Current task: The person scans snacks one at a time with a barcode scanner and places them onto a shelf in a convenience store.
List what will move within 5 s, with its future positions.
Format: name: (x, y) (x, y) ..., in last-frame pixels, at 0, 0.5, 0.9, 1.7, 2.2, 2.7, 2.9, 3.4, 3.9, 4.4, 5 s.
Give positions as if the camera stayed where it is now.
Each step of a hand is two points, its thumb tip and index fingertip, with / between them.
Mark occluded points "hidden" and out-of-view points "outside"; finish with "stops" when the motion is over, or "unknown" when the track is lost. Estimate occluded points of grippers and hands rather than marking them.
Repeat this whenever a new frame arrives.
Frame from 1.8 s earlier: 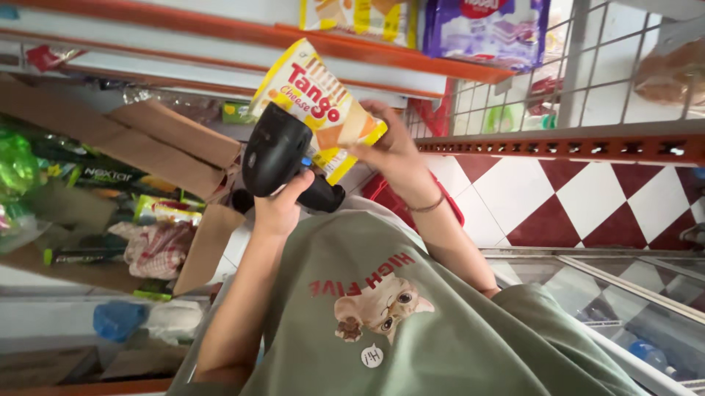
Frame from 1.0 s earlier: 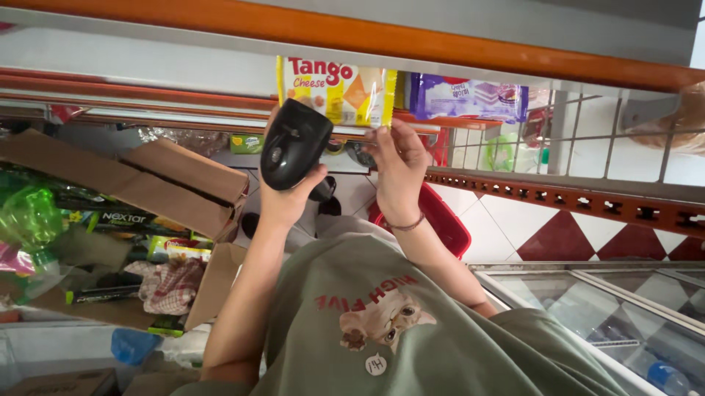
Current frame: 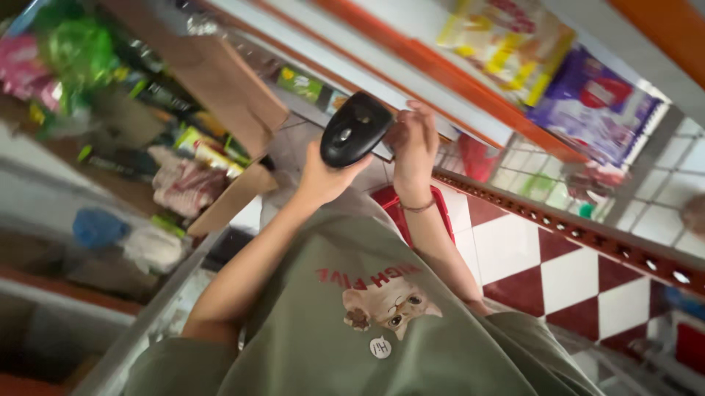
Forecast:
black barcode scanner: (355, 130) (182, 171) (181, 168) (177, 164) (270, 225) (326, 211) (348, 200) (389, 224) (375, 210) (351, 172) (400, 142)
yellow Tango cheese wafer pack: hidden hidden hidden (265, 121) (304, 149) (391, 128) (407, 132) (434, 115) (439, 114) (386, 132) (429, 97)
left hand: (371, 157)/(361, 138) (206, 178)/(180, 167) (201, 174)/(180, 168) (203, 182)/(195, 158) (270, 228)/(257, 199) (337, 234)/(323, 202) (364, 222)/(351, 194) (395, 244)/(391, 217) (384, 229)/(376, 204) (366, 212)/(368, 176) (420, 178)/(386, 114)
right hand: (410, 116)/(410, 104) (230, 160)/(222, 148) (229, 151)/(232, 141) (267, 114)/(264, 105) (313, 117)/(265, 128) (421, 145)/(365, 111) (447, 156)/(385, 112) (493, 133)/(427, 94) (499, 126)/(429, 97) (410, 153)/(452, 78) (463, 155)/(462, 137)

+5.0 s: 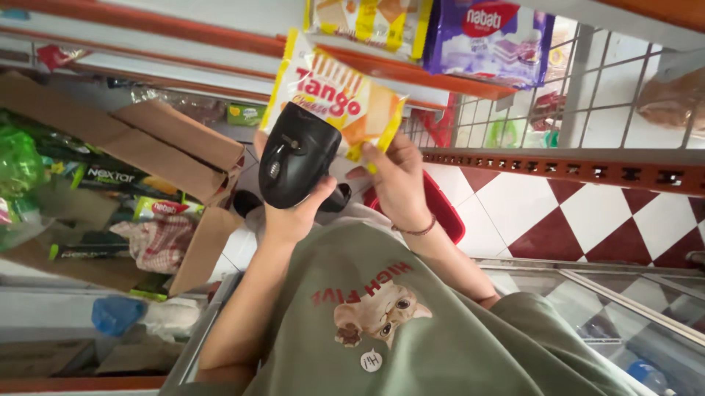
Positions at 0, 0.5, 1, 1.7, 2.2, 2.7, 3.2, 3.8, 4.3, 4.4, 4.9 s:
black barcode scanner: (297, 156) (321, 85) (342, 82) (177, 227) (114, 234) (132, 234) (100, 242) (164, 248) (300, 254) (306, 252) (290, 235)
yellow Tango cheese wafer pack: (334, 99) (365, 63) (374, 54) (404, 25) stops
lime green Nabati wafer pack: (167, 210) (167, 210) (167, 210) (167, 210) (167, 210) (163, 196) (77, 221) (178, 229) (270, 188) (279, 188) (301, 202)
left hand: (330, 184)/(273, 134) (353, 124)/(331, 76) (357, 122)/(346, 85) (202, 234)/(194, 228) (139, 238)/(139, 238) (153, 243)/(146, 237) (132, 264)/(126, 228) (200, 267)/(187, 226) (306, 270)/(290, 254) (311, 270)/(299, 255) (315, 259)/(302, 228)
right hand: (366, 146)/(362, 129) (424, 90)/(451, 59) (407, 86)/(420, 65) (191, 186)/(172, 168) (211, 214)/(216, 211) (207, 207)/(217, 193) (171, 217)/(159, 205) (244, 225)/(238, 196) (299, 205)/(302, 188) (307, 205)/(310, 187) (334, 206)/(339, 188)

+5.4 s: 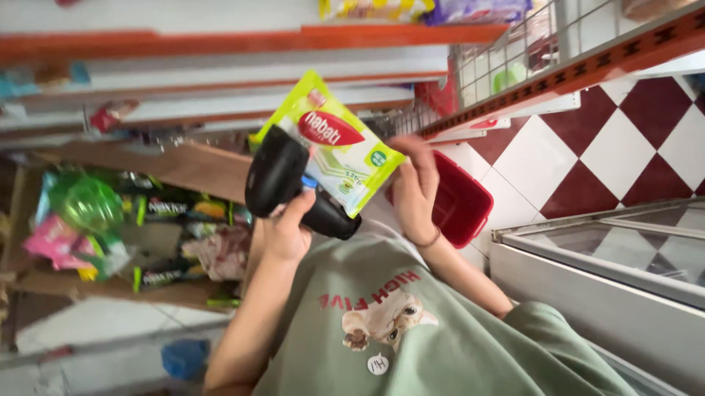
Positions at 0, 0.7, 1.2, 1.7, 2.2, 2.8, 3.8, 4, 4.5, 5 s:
black barcode scanner: (278, 173) (361, 129) (522, 8) outside outside (418, 38) (174, 245) (176, 244) (173, 246) (183, 249)
lime green Nabati wafer pack: (328, 143) (459, 41) outside outside outside outside hidden hidden hidden hidden
lime green Nabati wafer pack: hidden hidden hidden hidden hidden hidden hidden hidden (187, 203) (206, 194)
black Nextar cookie pack: (182, 209) (182, 209) (182, 209) (182, 209) (182, 209) (182, 209) (187, 193) (189, 190) (199, 250) (197, 258)
left hand: (311, 199)/(296, 159) (388, 157)/(363, 88) (533, 51)/outside outside outside (443, 65)/(423, 20) (194, 241)/(183, 244) (195, 243)/(187, 245) (195, 245)/(184, 238) (206, 248)/(197, 246)
right hand: (397, 169)/(412, 144) (472, 107)/(478, 93) (629, 1)/outside outside outside outside (223, 213)/(203, 191) (217, 208)/(195, 180) (226, 251)/(203, 228) (224, 202)/(224, 192)

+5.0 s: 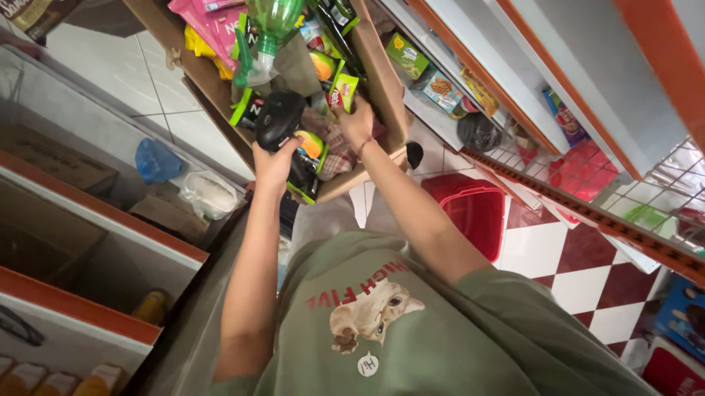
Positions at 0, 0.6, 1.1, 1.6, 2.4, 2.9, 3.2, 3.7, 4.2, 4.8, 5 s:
black barcode scanner: (279, 120) (283, 122) (390, 156) (521, 210) (623, 253) (639, 210) outside outside outside outside (641, 203)
lime green Nabati wafer pack: (343, 91) (375, 140) (457, 145) (606, 181) outside outside outside outside outside outside hidden
left hand: (300, 141)/(292, 129) (307, 147)/(302, 124) (414, 188)/(409, 156) (522, 230)/(526, 207) (605, 286)/(669, 200) (623, 252)/(643, 223) outside outside outside outside (649, 239)/(645, 215)
right hand: (335, 105)/(342, 95) (383, 150)/(384, 132) (450, 172)/(459, 143) (568, 196)/(589, 169) (669, 242)/(658, 196) outside outside outside outside outside outside

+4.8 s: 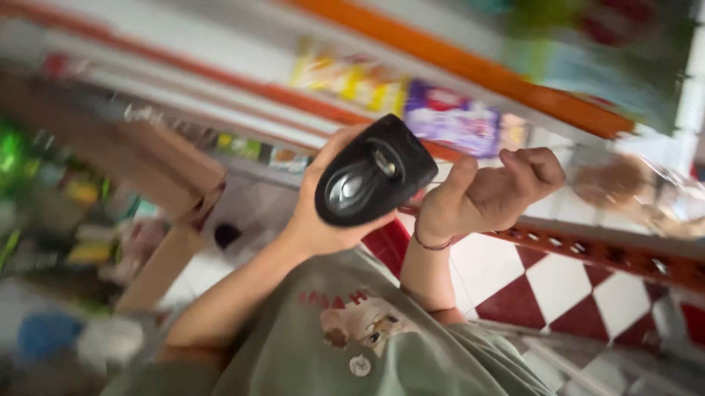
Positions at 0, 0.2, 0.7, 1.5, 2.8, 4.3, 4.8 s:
black barcode scanner: (374, 172) (253, 189) (84, 261) (100, 234) (178, 294) (298, 296) (270, 185)
teal Nabati wafer pack: (153, 214) (153, 214) (153, 214) (172, 196) (173, 216) (345, 199) (365, 136)
left hand: (390, 212)/(371, 142) (282, 214)/(268, 197) (111, 260)/(98, 259) (120, 240)/(119, 244) (176, 308)/(162, 269) (305, 313)/(315, 267) (301, 215)/(252, 156)
right hand: (470, 153)/(506, 153) (291, 184)/(308, 168) (129, 236)/(115, 224) (177, 208)/(177, 190) (213, 179)/(178, 184) (366, 173)/(339, 145) (400, 168)/(437, 161)

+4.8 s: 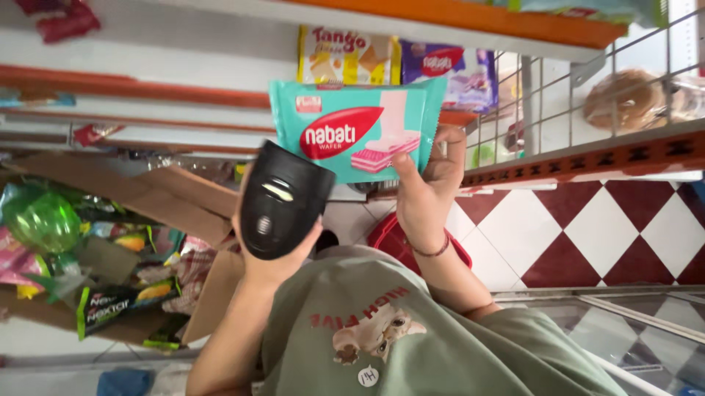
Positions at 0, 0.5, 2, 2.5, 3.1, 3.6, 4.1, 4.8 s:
black barcode scanner: (283, 200) (311, 66) (370, 59) (268, 182) (132, 272) (152, 263) (150, 265) (142, 267)
teal Nabati wafer pack: (358, 130) outside outside outside hidden hidden hidden hidden
teal Nabati wafer pack: hidden hidden hidden hidden hidden (197, 221) (205, 226) (188, 236)
left hand: (318, 221)/(261, 177) (345, 111)/(279, 65) (370, 61)/(348, 0) (280, 202)/(256, 172) (150, 269)/(138, 266) (165, 264)/(159, 267) (166, 267)/(159, 269) (164, 274)/(155, 271)
right hand: (399, 152)/(433, 136) (453, 57)/(485, 21) (460, 14)/outside (338, 76)/(336, 56) (180, 257)/(170, 246) (195, 235)/(196, 202) (196, 234)/(202, 222) (200, 235)/(209, 225)

